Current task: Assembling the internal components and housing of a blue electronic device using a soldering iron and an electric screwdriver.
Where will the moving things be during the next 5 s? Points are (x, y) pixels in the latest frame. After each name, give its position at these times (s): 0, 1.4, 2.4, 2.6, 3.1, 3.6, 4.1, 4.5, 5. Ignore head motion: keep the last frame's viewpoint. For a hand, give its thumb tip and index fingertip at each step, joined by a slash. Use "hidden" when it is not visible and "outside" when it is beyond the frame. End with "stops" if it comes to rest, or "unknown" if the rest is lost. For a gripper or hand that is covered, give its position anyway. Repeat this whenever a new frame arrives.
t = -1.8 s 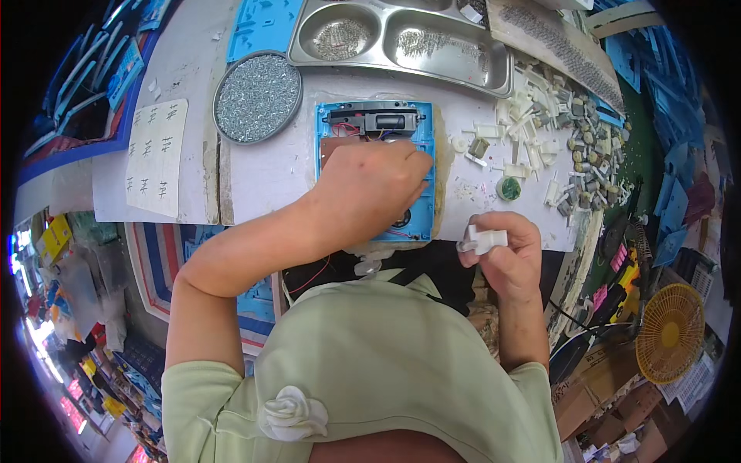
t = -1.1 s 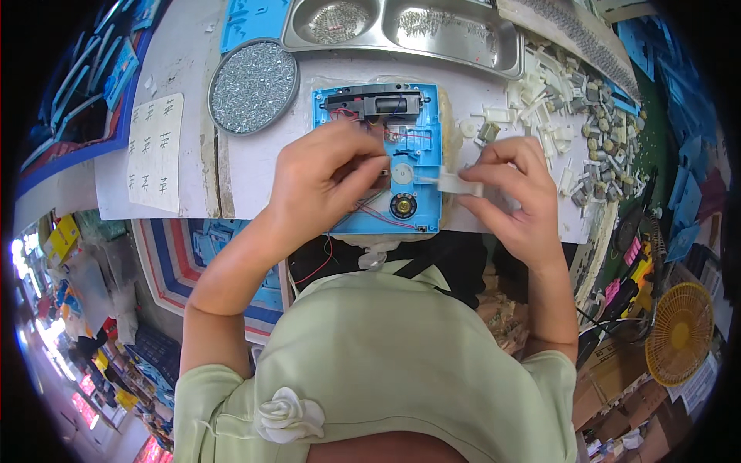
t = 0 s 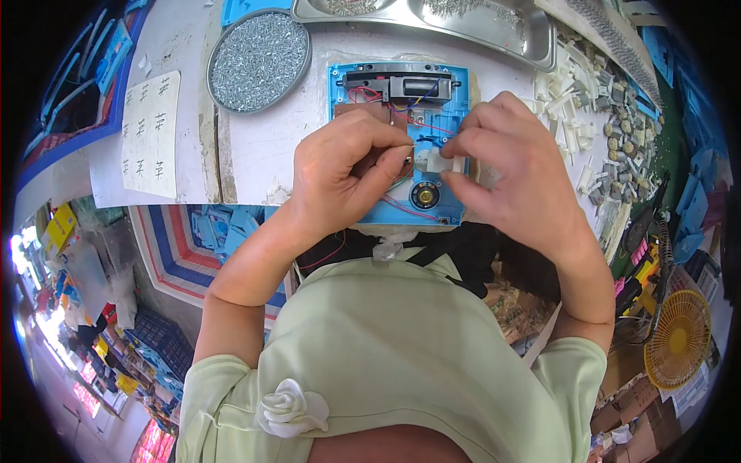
small metal motor: hidden hidden (556, 196) (566, 195) (577, 199) (562, 175) (561, 174) (477, 185) (471, 191)
left hand: (402, 149)/(405, 143) (400, 152)/(404, 147) (558, 202)/(528, 179) (597, 131)/(562, 115) (574, 16)/(563, 5) (629, 61)/(626, 55) (455, 212)/(470, 199) (452, 211)/(461, 177) (442, 206)/(446, 195)
right hand: (459, 174)/(461, 157) (460, 187)/(464, 157) (550, 213)/(564, 193) (574, 208)/(579, 199) (581, 217)/(592, 175) (560, 190)/(565, 161) (555, 187)/(560, 153) (474, 214)/(469, 155) (455, 213)/(469, 172)

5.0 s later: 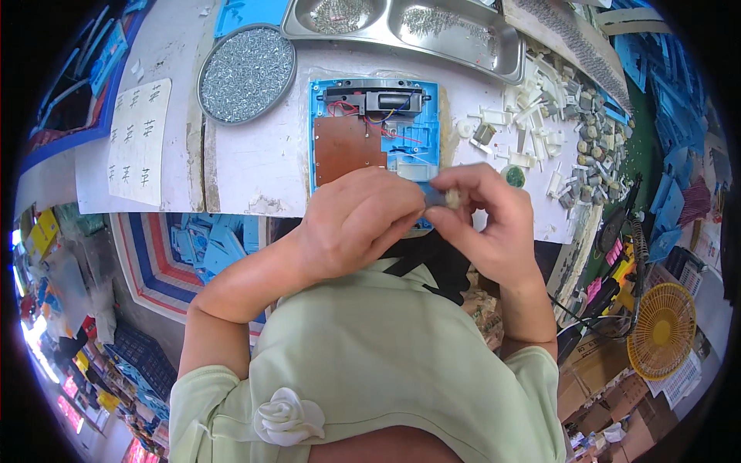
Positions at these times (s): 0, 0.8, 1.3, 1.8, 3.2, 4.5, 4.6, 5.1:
small metal motor: (442, 197) (442, 210) (514, 169) (425, 149) (393, 123) (426, 136) stops
left hand: (415, 212)/(418, 200) (402, 210)/(404, 198) (381, 140)/(366, 122) (377, 198)/(395, 181) (370, 126)/(379, 112) (395, 140)/(400, 131) stops
right hand: (428, 219)/(440, 179) (441, 224)/(447, 204) (502, 182)/(514, 157) (437, 155)/(438, 135) (399, 138)/(409, 126) (634, 330)/(636, 317) (625, 338)/(631, 322) (430, 139)/(450, 96)

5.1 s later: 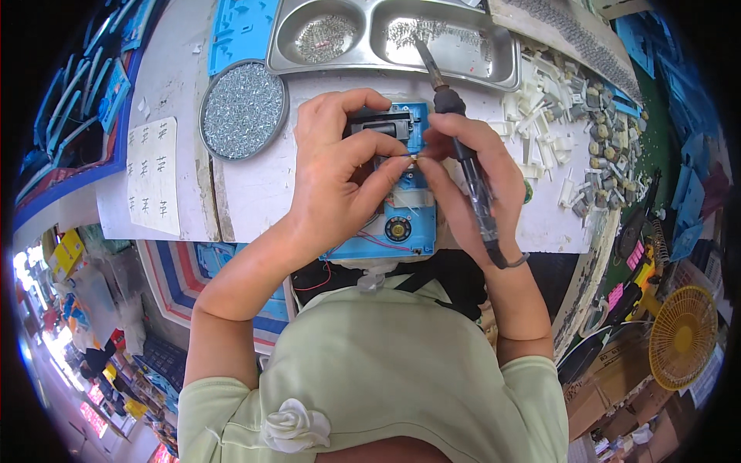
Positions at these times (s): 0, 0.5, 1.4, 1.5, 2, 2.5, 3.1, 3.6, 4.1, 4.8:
black soldering iron: (462, 148) (515, 232) (484, 235) (483, 234) (486, 234) (478, 239) (490, 238) (508, 234) (491, 247) (483, 245)
left hand: (391, 161)/(390, 151) (397, 163)/(396, 153) (398, 164)/(397, 155) (399, 164)/(398, 154) (398, 164)/(396, 154) (399, 166)/(397, 157) (398, 165)/(397, 155) (388, 171)/(404, 155) (401, 173)/(410, 166) (399, 176)/(410, 167)
right hand: (423, 161)/(433, 117) (498, 243)/(519, 212) (468, 240)/(478, 215) (470, 240)/(478, 215) (471, 238)/(480, 214) (469, 242)/(463, 222) (479, 239)/(477, 220) (492, 235)/(500, 215) (477, 248)/(480, 230) (470, 249)/(470, 230)

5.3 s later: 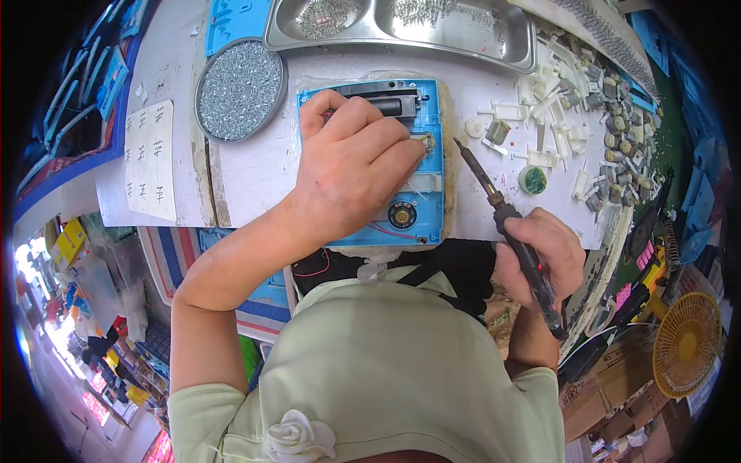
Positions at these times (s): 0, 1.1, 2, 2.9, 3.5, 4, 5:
black soldering iron: (516, 235) (523, 233) (450, 123) (432, 117) (476, 143) (468, 224) (458, 212)
left hand: (402, 162)/(415, 149) (384, 190)/(415, 178) (367, 141)/(354, 121) (373, 144)/(379, 143) (361, 140)/(355, 134) stops
right hand: (498, 240)/(511, 217) (505, 235)/(520, 212) (411, 140)/(425, 75) (396, 138)/(395, 62) (427, 155)/(448, 104) (443, 215)/(453, 197) (441, 204)/(432, 194)

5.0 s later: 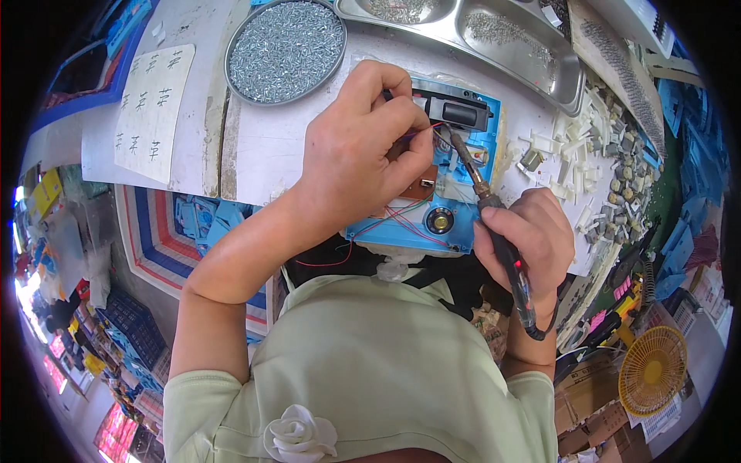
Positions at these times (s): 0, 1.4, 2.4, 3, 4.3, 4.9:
black soldering iron: (499, 228) (504, 223) (517, 236) (557, 236) (505, 189) (530, 272)
left hand: (419, 133)/(416, 125) (419, 133)/(415, 125) (418, 131)/(413, 124) (438, 152)/(441, 141) (439, 176)/(446, 171) (428, 201)/(436, 195)
right hand: (477, 215)/(487, 208) (480, 209)/(494, 193) (491, 225)/(512, 211) (532, 232)/(563, 221) (473, 184)/(503, 146) (511, 279)/(534, 258)

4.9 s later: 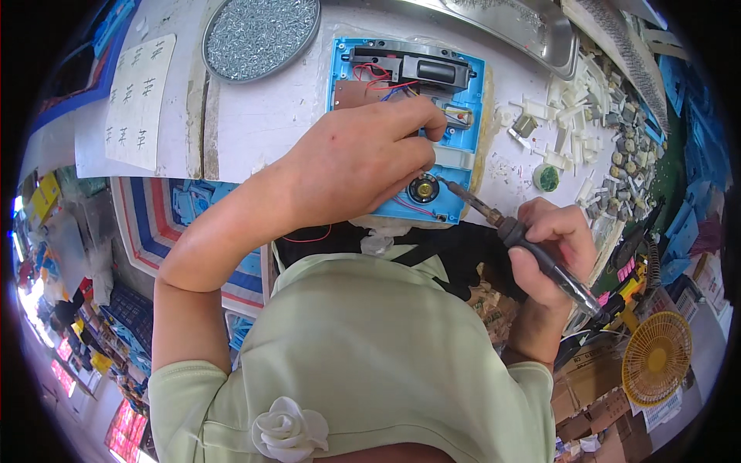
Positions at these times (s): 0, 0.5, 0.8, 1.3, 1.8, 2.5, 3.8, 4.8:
black soldering iron: (526, 245) (516, 237) (515, 230) (540, 243) (525, 241) (523, 229) hidden hidden
left hand: (412, 170)/(419, 162) (410, 171)/(417, 161) (410, 171)/(415, 161) (410, 172)/(415, 164) (407, 177)/(412, 169) (400, 189)/(412, 173) (377, 161)/(406, 142) (412, 130)/(436, 117)
right hand: (505, 253)/(531, 231) (494, 244)/(516, 223) (498, 240)/(519, 217) (522, 256)/(546, 230) (500, 246)/(523, 225) (502, 224)/(522, 212) (646, 301)/(646, 291) (461, 125)/(482, 127)

